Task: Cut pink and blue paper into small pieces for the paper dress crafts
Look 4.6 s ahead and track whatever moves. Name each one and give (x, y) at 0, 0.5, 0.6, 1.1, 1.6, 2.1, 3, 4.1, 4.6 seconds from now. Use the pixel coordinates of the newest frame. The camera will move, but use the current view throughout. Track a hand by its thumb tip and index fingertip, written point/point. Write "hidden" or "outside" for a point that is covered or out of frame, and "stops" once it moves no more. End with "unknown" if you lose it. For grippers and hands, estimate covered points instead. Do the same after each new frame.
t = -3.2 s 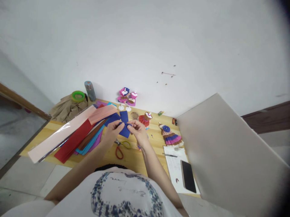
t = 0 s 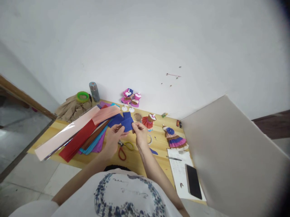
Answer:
small blue crepe paper piece: (127, 125) (130, 124) (131, 124) (132, 125) (131, 127) (130, 127) (134, 126) (131, 126) (131, 127)
left hand: (127, 126)/(122, 127) (129, 128)/(125, 127) (130, 128)/(125, 128) (127, 127)/(125, 129) (131, 131)/(131, 121) (133, 130)/(133, 129) (135, 129)/(134, 127) (132, 127)/(130, 132) (129, 126)/(125, 133)
right hand: (133, 123)/(133, 129) (134, 125)/(134, 128) (135, 125)/(135, 128) (132, 128)/(136, 118) (135, 126)/(135, 126) (135, 126)/(136, 125) (137, 124)/(138, 124) (133, 125)/(134, 125) (134, 124)/(136, 121)

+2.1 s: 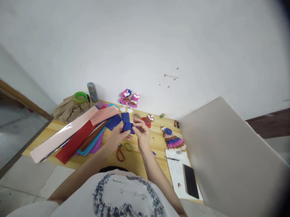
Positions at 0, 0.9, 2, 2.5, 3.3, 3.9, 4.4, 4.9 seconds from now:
small blue crepe paper piece: (128, 128) (132, 127) (129, 127) (129, 128) (127, 128) (126, 130) (126, 138) (128, 135)
left hand: (131, 131)/(131, 130) (133, 130)/(132, 128) (130, 128)/(129, 133) (127, 127)/(123, 134) (127, 128)/(124, 130) (126, 132)/(126, 135) unknown
right hand: (133, 127)/(134, 126) (135, 125)/(136, 125) (132, 126)/(132, 126) (132, 125)/(134, 122) (127, 127)/(130, 129) (127, 130)/(129, 130) (126, 136)/(128, 137) (129, 134)/(131, 135)

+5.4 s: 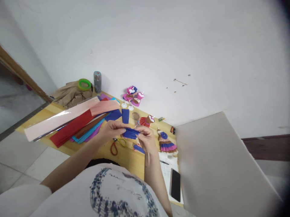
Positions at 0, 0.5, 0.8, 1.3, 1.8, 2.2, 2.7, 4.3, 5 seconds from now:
small blue crepe paper piece: (130, 133) (130, 135) (130, 134) (127, 133) (130, 128) (129, 127) (129, 124) (98, 119) (126, 117)
scissors with red and yellow handles: (116, 143) (116, 143) (116, 143) (116, 143) (116, 143) (116, 143) (116, 143) (116, 144) (137, 135)
left hand: (127, 132)/(129, 130) (125, 131)/(127, 131) (123, 127)/(127, 127) (131, 127)/(126, 133) (129, 126)/(127, 130) (129, 125)/(124, 130) (125, 124)/(124, 124) (100, 119)/(101, 118) (129, 121)/(127, 123)
right hand: (136, 133)/(136, 130) (136, 136)/(135, 135) (136, 135)/(134, 135) (135, 134)/(130, 133) (131, 125)/(132, 128) (131, 123)/(133, 126) (131, 123)/(131, 124) (122, 151)/(120, 146) (132, 141)/(132, 136)

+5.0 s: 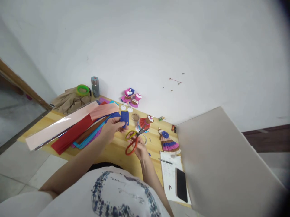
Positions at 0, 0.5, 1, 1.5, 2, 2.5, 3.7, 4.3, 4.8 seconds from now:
small blue crepe paper piece: (124, 119) (130, 121) (132, 118) (148, 119) (159, 123) (162, 121) (162, 124) (160, 125) (162, 128)
scissors with red and yellow handles: (136, 136) (143, 135) (153, 133) (186, 132) (202, 132) (211, 136) (196, 132) (204, 136) (207, 140)
left hand: (127, 123)/(126, 126) (132, 126)/(131, 129) (132, 122)/(132, 125) (145, 120)/(150, 122) (155, 128)/(154, 128) (165, 127)/(159, 127) (165, 128)/(161, 125) (162, 127)/(160, 123) (163, 129)/(162, 124)

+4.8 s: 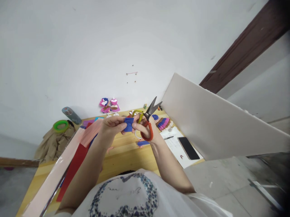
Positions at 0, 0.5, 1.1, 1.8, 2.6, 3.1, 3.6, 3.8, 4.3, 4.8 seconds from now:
small blue crepe paper piece: (129, 124) (132, 127) (130, 127) (128, 124) (125, 127) (125, 125) (125, 124) (125, 124) (112, 128) (111, 130)
scissors with red and yellow handles: (147, 118) (148, 116) (147, 123) (143, 121) (139, 119) (137, 119) (140, 121) (140, 120) (128, 129) (126, 133)
left hand: (128, 125)/(128, 121) (129, 125)/(132, 125) (131, 127)/(131, 122) (132, 124)/(128, 128) (128, 121)/(125, 129) (129, 124)/(126, 128) (130, 124)/(128, 128) (130, 125)/(128, 125) (115, 125)/(115, 128) (113, 127)/(113, 128)
right hand: (130, 125)/(133, 122) (140, 119)/(135, 123) (129, 130)/(139, 128) unknown

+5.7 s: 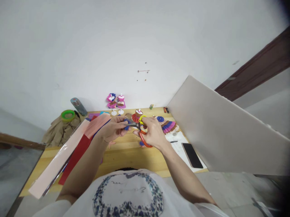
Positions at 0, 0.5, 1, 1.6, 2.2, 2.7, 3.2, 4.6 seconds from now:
small blue crepe paper piece: (127, 124) (125, 126) (126, 128) (121, 126) (121, 124) (124, 123) (126, 122) (131, 126)
scissors with red and yellow handles: (139, 127) (138, 128) (137, 130) (136, 129) (141, 125) (140, 123) (144, 124) (146, 120)
left hand: (132, 123)/(130, 126) (129, 125)/(130, 126) (128, 128)/(128, 130) (122, 124)/(123, 128) (118, 124)/(122, 124) (126, 123)/(125, 127) (129, 122)/(126, 128) (133, 129)/(133, 132)
right hand: (134, 129)/(142, 129) (132, 130)/(141, 131) (131, 130)/(142, 133) (128, 130)/(138, 134) (131, 127)/(134, 132) (127, 127)/(131, 129) (132, 128)/(132, 127) (133, 120)/(136, 128)

